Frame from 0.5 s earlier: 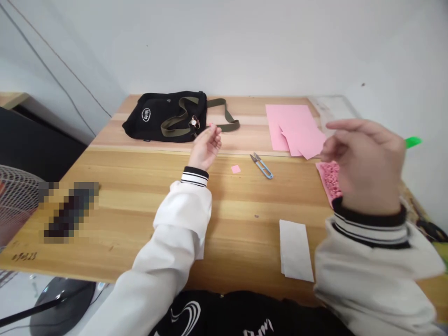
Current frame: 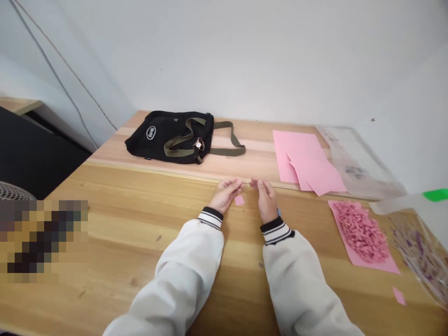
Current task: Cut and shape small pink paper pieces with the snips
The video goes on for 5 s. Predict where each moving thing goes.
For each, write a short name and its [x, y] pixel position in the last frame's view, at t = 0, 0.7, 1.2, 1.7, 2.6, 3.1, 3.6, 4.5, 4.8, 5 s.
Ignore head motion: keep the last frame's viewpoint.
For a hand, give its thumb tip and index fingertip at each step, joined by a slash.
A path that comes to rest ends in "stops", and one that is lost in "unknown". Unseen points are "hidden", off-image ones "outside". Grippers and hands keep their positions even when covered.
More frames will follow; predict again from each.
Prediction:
small folded pink paper piece: [240, 181] [241, 178] [226, 169] [228, 173] [245, 184] [246, 185] [245, 184] stops
left hand: [244, 181]/[239, 182] [245, 180]/[241, 181] [230, 169]/[226, 172] [232, 173]/[228, 175] [246, 184]/[241, 186] [246, 188]/[247, 190] [247, 185]/[246, 191] stops
right hand: [259, 178]/[253, 180] [251, 181]/[246, 180] [302, 173]/[298, 175] [292, 180]/[286, 186] [247, 185]/[247, 191] [246, 186]/[253, 199] [246, 185]/[254, 197] [246, 184]/[253, 197] [244, 184]/[251, 197] [244, 183]/[249, 196]

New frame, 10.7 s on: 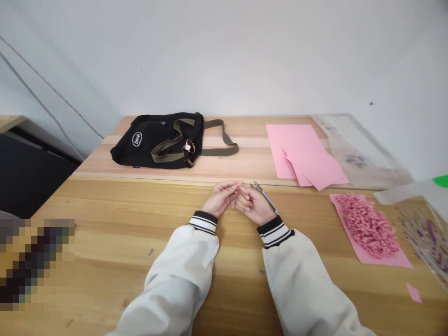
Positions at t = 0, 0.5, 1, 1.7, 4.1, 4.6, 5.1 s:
small folded pink paper piece: [238, 185] [238, 184] [235, 184] [235, 182] [230, 183] stops
left hand: [240, 186]/[240, 185] [239, 186]/[237, 185] [237, 184]/[237, 186] [236, 182]/[235, 186] [232, 179]/[231, 183] [231, 178]/[230, 183] [230, 177]/[229, 185]

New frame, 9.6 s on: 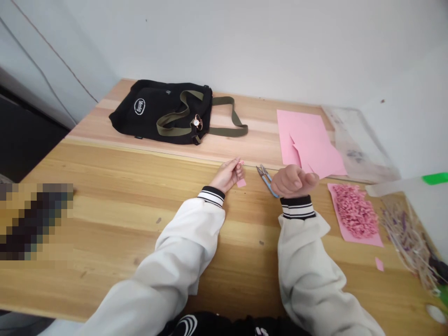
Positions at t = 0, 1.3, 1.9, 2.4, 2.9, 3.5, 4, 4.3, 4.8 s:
small folded pink paper piece: [241, 161] [244, 162] [246, 163] [251, 164] [254, 166] stops
left hand: [241, 154]/[237, 167] [245, 158]/[242, 169] [247, 161]/[245, 166] [252, 165]/[249, 169] [254, 168]/[252, 170] [254, 168]/[251, 172] [254, 169]/[251, 171] [252, 166]/[249, 169] [252, 166]/[248, 168]
right hand: [313, 175]/[304, 189] [253, 170]/[250, 171] [253, 170]/[251, 171] [253, 168]/[251, 167] [251, 170]/[253, 167] [253, 170]/[253, 169] stops

